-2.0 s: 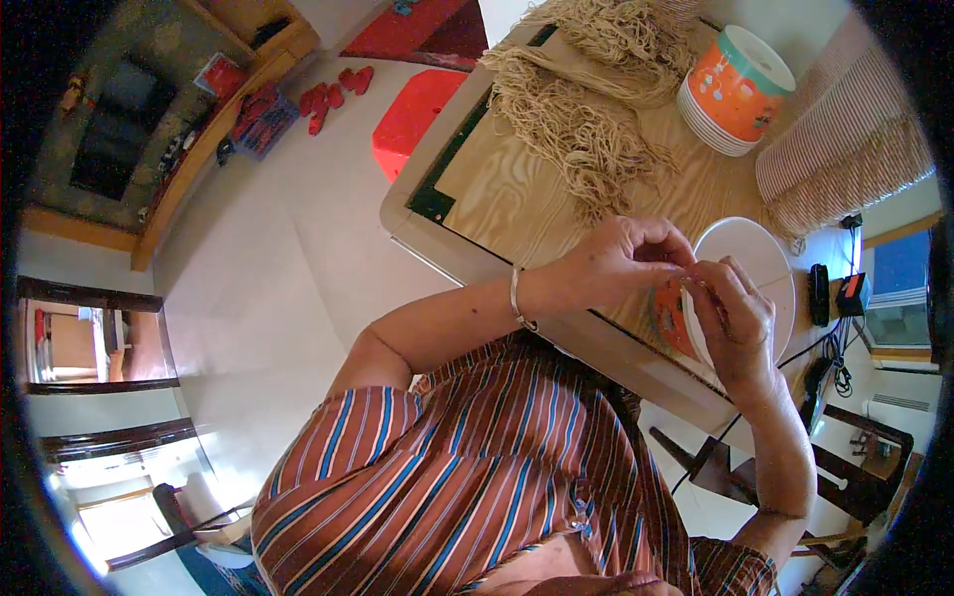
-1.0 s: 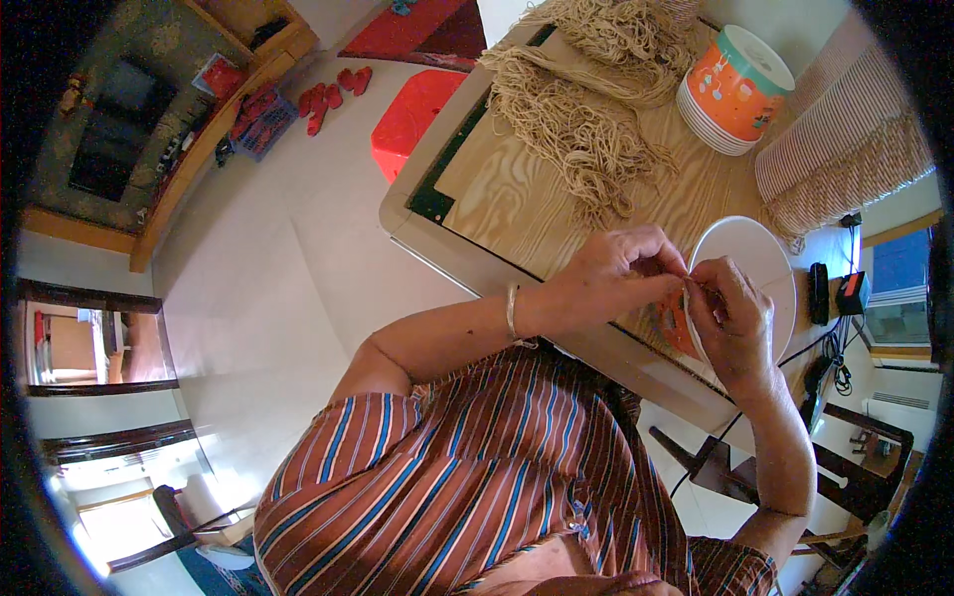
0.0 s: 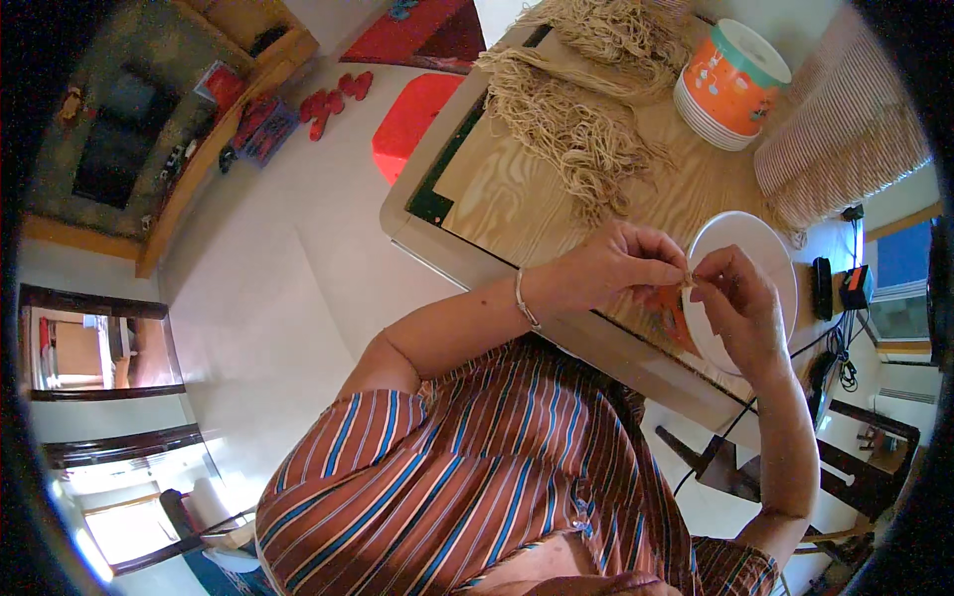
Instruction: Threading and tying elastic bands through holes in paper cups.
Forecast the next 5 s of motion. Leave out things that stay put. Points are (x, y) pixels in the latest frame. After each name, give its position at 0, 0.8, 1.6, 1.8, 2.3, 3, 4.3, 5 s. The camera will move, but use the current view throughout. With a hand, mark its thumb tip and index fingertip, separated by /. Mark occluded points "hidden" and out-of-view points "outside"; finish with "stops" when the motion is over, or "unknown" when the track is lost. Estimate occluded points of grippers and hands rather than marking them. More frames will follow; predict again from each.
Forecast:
tan elastic band: (689, 280) (691, 278) (694, 291) (693, 295) stops
left hand: (675, 275)/(683, 274) (682, 279)/(685, 278) (679, 300)/(682, 286) (678, 300)/(678, 288) (675, 301)/(674, 288) (669, 312)/(672, 292) (658, 310)/(656, 305) (675, 307)/(683, 291)
right hand: (700, 288)/(702, 278) (700, 282)/(703, 284) (705, 290)/(709, 295) stops

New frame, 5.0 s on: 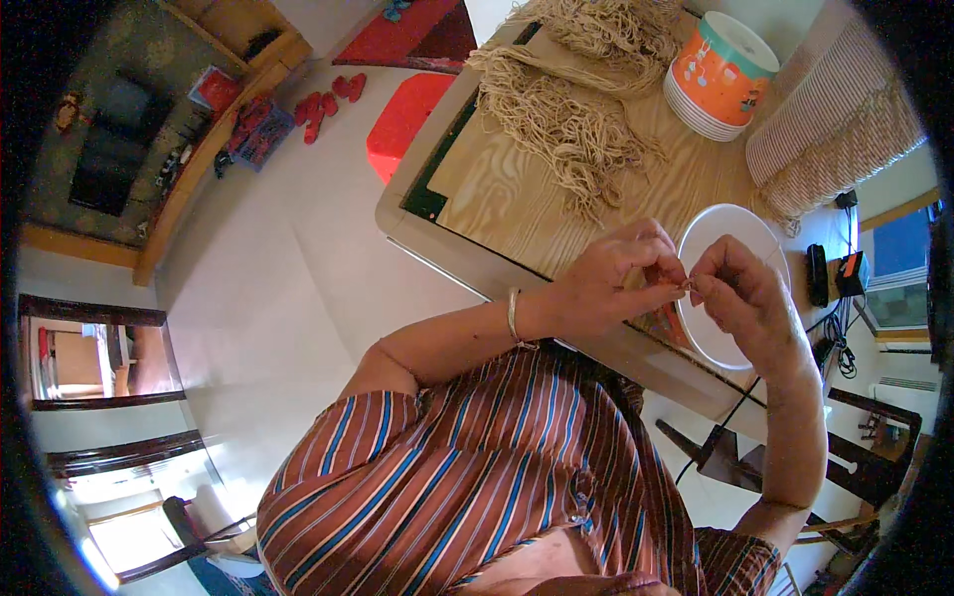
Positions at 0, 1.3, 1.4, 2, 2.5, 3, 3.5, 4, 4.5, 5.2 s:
orange paper cup with white interior: (729, 285) (729, 285) (729, 285) (729, 285) (729, 285) (729, 285) (701, 328) (710, 278) stops
tan elastic band: (687, 288) (695, 287) (695, 287) (680, 290) (692, 283) (722, 270) (745, 259) (774, 232) (747, 264) (726, 243)
left hand: (669, 294)/(677, 279) (677, 300)/(679, 285) (674, 297)/(674, 287) (663, 294)/(667, 292) (680, 296)/(680, 276) (702, 293)/(697, 230) (726, 251)/(731, 240) (755, 192)/(760, 185) (699, 268)/(705, 274) (717, 242)/(714, 225)
right hand: (701, 281)/(705, 286) (716, 280)/(720, 247) (720, 281)/(724, 245) (693, 286)/(703, 246) (706, 277)/(712, 243) (695, 266)/(691, 234) (773, 254)/(774, 231) (829, 236)/(822, 205) (837, 249)/(834, 226) (723, 253)/(717, 220)

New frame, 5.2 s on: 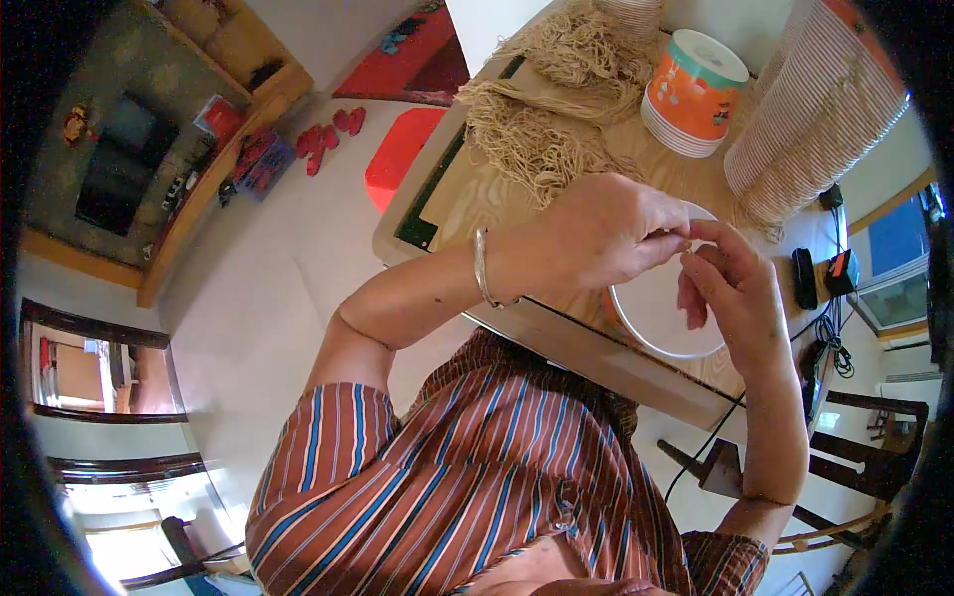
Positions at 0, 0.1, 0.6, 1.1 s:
tan elastic band: (689, 247) (686, 244) (676, 231) (665, 253)
left hand: (678, 247)/(676, 232) (670, 250)/(669, 234) (662, 250)/(659, 236) (655, 254)/(656, 242)
right hand: (687, 257)/(680, 227) (690, 260)/(680, 245) (689, 272)/(690, 236) (665, 258)/(671, 260)

